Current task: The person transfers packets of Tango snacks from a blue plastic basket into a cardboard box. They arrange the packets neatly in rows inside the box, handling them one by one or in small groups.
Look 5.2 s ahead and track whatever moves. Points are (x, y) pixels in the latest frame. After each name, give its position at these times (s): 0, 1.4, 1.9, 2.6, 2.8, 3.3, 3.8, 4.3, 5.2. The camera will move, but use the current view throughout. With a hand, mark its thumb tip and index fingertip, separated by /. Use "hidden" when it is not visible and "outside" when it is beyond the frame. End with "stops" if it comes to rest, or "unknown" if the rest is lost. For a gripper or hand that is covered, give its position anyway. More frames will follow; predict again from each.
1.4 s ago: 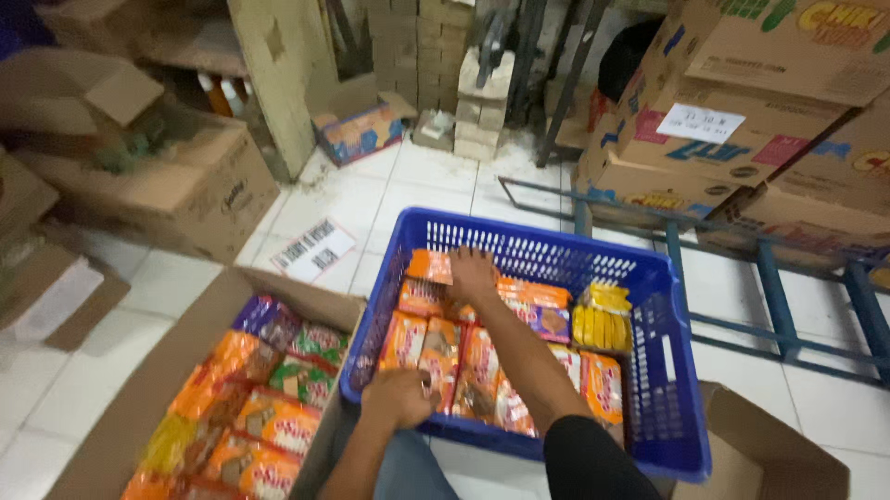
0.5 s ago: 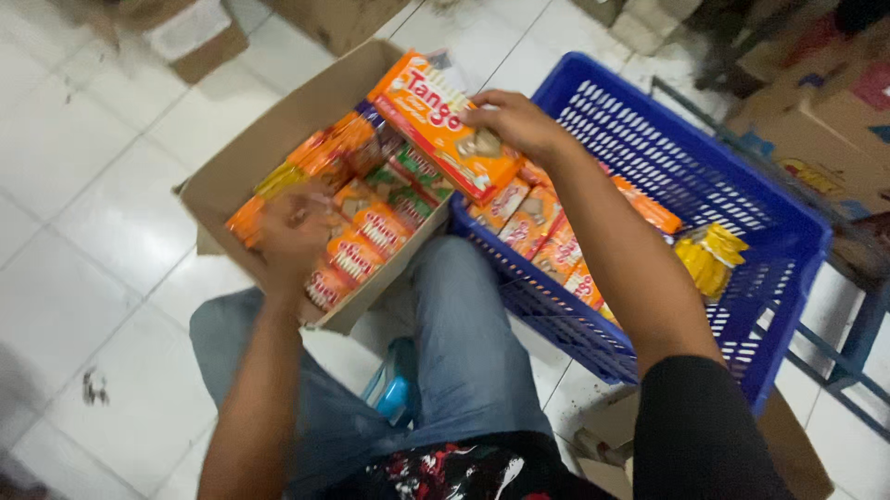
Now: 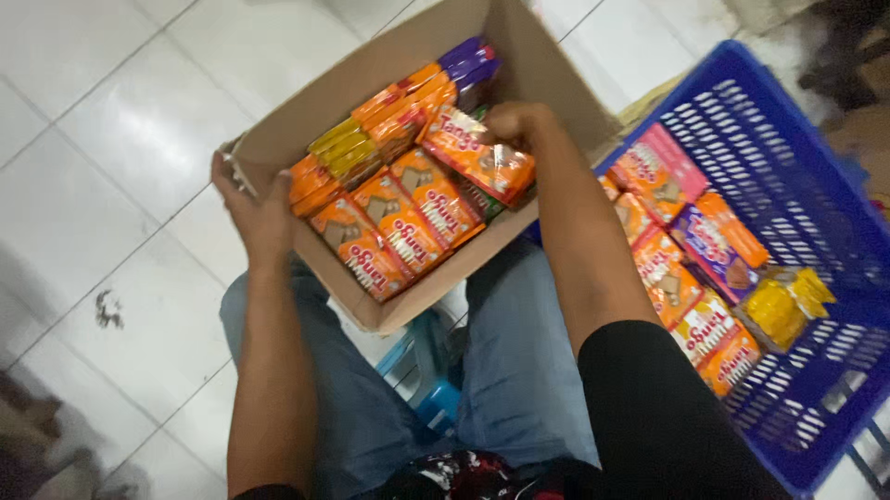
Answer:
orange Tango wafer packet: (476, 153) (470, 174) (469, 164) stops
stack of purple Tango packets: (715, 254) (715, 254) (715, 254) (715, 254) (715, 254) (715, 254) (704, 247) (759, 242) (589, 134)
left hand: (290, 176)/(220, 151) (299, 180)/(230, 151) (280, 193)/(225, 166) (656, 290)/(646, 282) (654, 285)/(626, 274) (662, 293)/(628, 282) (657, 284)/(627, 276) (667, 287)/(632, 273) (445, 234)/(450, 219)
right hand: (483, 146)/(493, 150) (489, 194)/(494, 174) (525, 230)/(537, 182) (614, 310)/(615, 312) (629, 323)/(632, 319) (698, 273)/(711, 237) (698, 281)/(737, 234) (735, 280)/(789, 247) (585, 165)/(621, 90)

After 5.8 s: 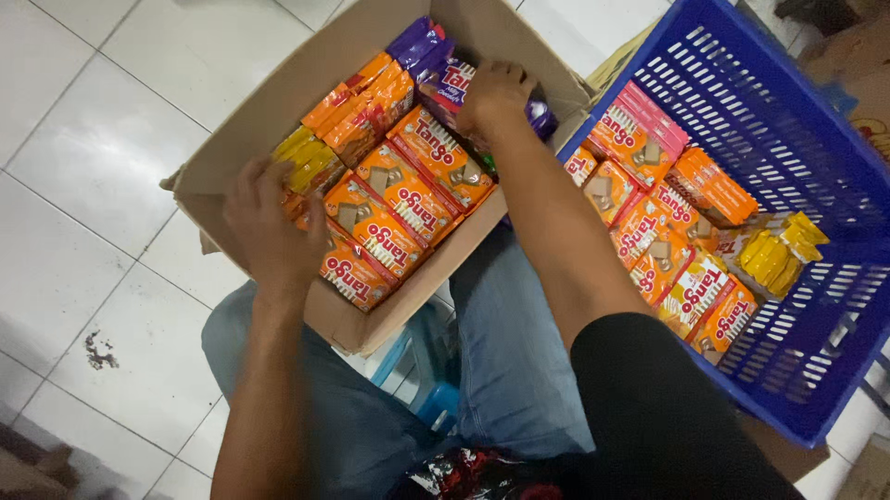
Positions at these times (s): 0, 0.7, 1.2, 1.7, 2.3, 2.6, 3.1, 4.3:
stack of purple Tango packets: (480, 100) (469, 116) (463, 119) (469, 129) stops
left hand: (311, 194)/(288, 168) (336, 210)/(313, 178) (338, 214)/(320, 184) (338, 244)/(343, 215) (334, 239)/(344, 212) (327, 240)/(342, 211) (320, 207)/(299, 167) (324, 191)/(301, 147)
right hand: (458, 130)/(494, 66) (446, 153)/(468, 98) (462, 160)/(482, 102) (432, 160)/(425, 104) (371, 146)/(334, 117) (357, 165)/(318, 111) (358, 172)/(326, 117) (368, 145)/(334, 109)

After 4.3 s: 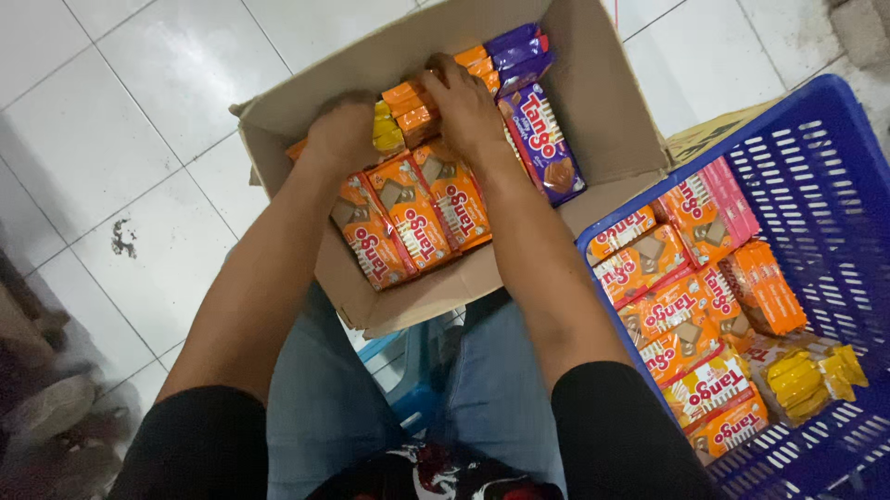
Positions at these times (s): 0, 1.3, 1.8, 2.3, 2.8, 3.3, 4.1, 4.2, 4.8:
orange Tango wafer packet: (695, 219) (695, 219) (695, 219) (688, 212) (692, 209) (797, 237) (360, 222) (366, 236) (368, 233)
left hand: (380, 154)/(374, 104) (688, 384)/(632, 347) (675, 385)/(629, 354) (671, 384)/(615, 348) (671, 383)/(629, 354) (639, 378)/(671, 371) (294, 233)/(278, 185) (296, 233)/(272, 181) (306, 226)/(269, 174)
right hand: (438, 123)/(418, 77) (677, 352)/(673, 347) (685, 237)/(708, 223) (682, 237)/(721, 219) (677, 237)/(723, 215) (771, 264)/(818, 258) (364, 223)/(375, 209) (360, 230)/(369, 230) (363, 242)/(377, 220)

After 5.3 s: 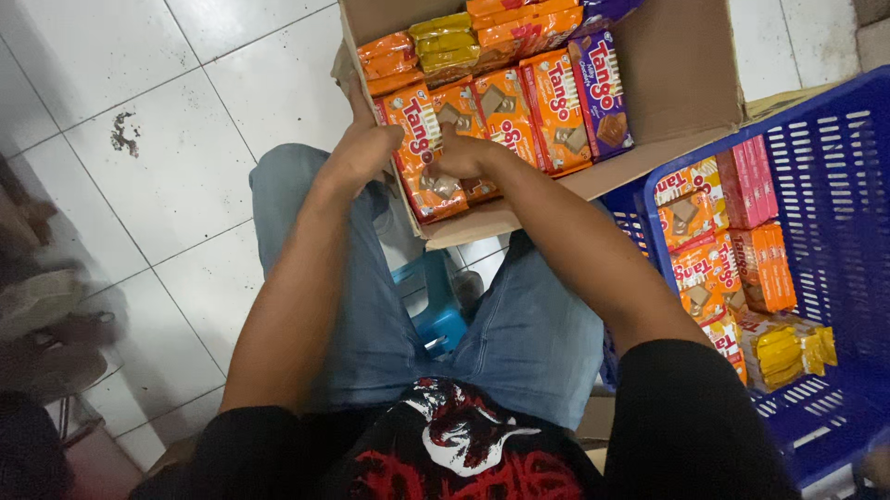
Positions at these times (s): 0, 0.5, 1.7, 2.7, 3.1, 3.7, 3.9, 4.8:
orange Tango wafer packet: hidden hidden (677, 243) (696, 243) (799, 237) (646, 91) (544, 111) (473, 138)
left hand: (411, 137)/(365, 70) (420, 135)/(378, 72) (692, 233)/(713, 215) (706, 247)/(736, 221) (757, 265)/(807, 225) (602, 95)/(638, 11) (531, 105)/(530, 45) (400, 84)/(350, 43)
right hand: (421, 182)/(440, 140) (483, 231)/(476, 199) (706, 390)/(709, 360) (710, 389)/(714, 357) (689, 378)/(695, 348) (658, 318)/(695, 289) (561, 214)/(585, 171) (460, 116)/(496, 108)

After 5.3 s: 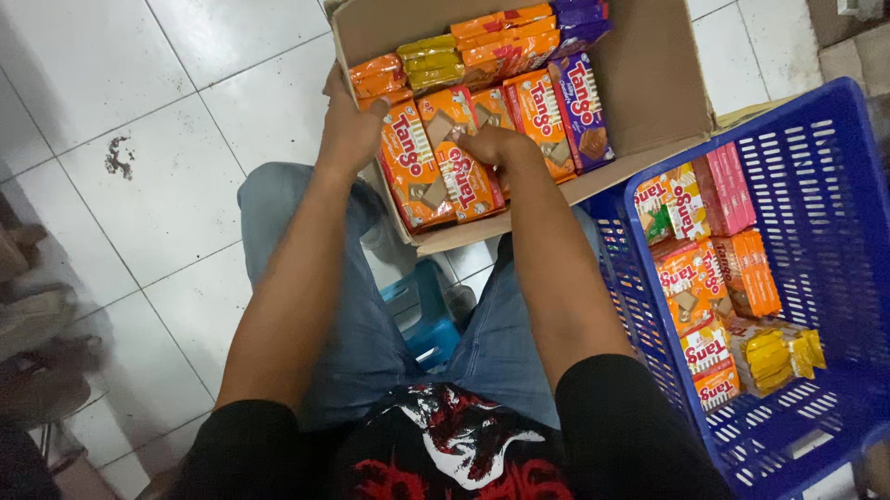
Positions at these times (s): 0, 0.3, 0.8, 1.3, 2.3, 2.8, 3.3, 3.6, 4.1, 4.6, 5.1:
orange Tango wafer packet: (662, 207) (662, 207) (662, 207) (662, 207) (662, 207) (662, 207) (637, 184) (638, 189) (661, 199) (744, 208) (627, 118)
left hand: (380, 98)/(345, 59) (384, 98)/(351, 58) (373, 94)/(350, 68) (356, 91)/(349, 59) (430, 83)/(418, 17) (690, 250)/(699, 243) (686, 218)/(697, 224) (677, 218)/(685, 225) (674, 222)/(680, 229) (672, 238)/(696, 236) (390, 141)/(372, 90)
right hand: (450, 132)/(484, 132) (451, 128)/(483, 122) (453, 123)/(483, 122) (455, 124)/(449, 91) (481, 254)/(484, 211) (686, 315)/(695, 290) (633, 193)/(665, 183) (635, 190)/(656, 191) (629, 206)/(646, 197) (753, 200)/(753, 212) (635, 104)/(648, 94)

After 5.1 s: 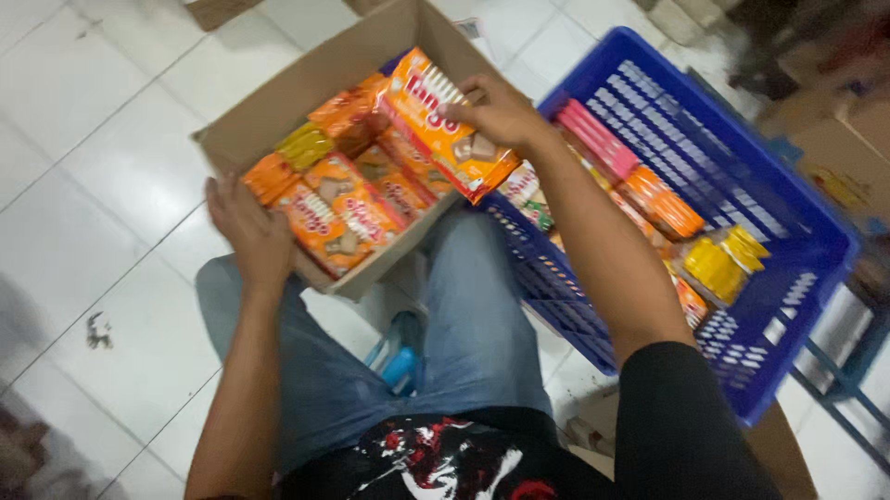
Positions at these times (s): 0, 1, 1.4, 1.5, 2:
orange Tango wafer packet: (445, 125) (387, 177) (385, 177) (387, 177) (380, 165)
left hand: (277, 216)/(242, 184) (289, 230)/(220, 186) (294, 233)/(223, 187) (291, 232)/(221, 186) (287, 229)/(219, 183)
right hand: (440, 114)/(454, 103) (390, 166)/(397, 154) (387, 189)/(396, 160) (388, 178)/(399, 154) (412, 197)/(423, 168)

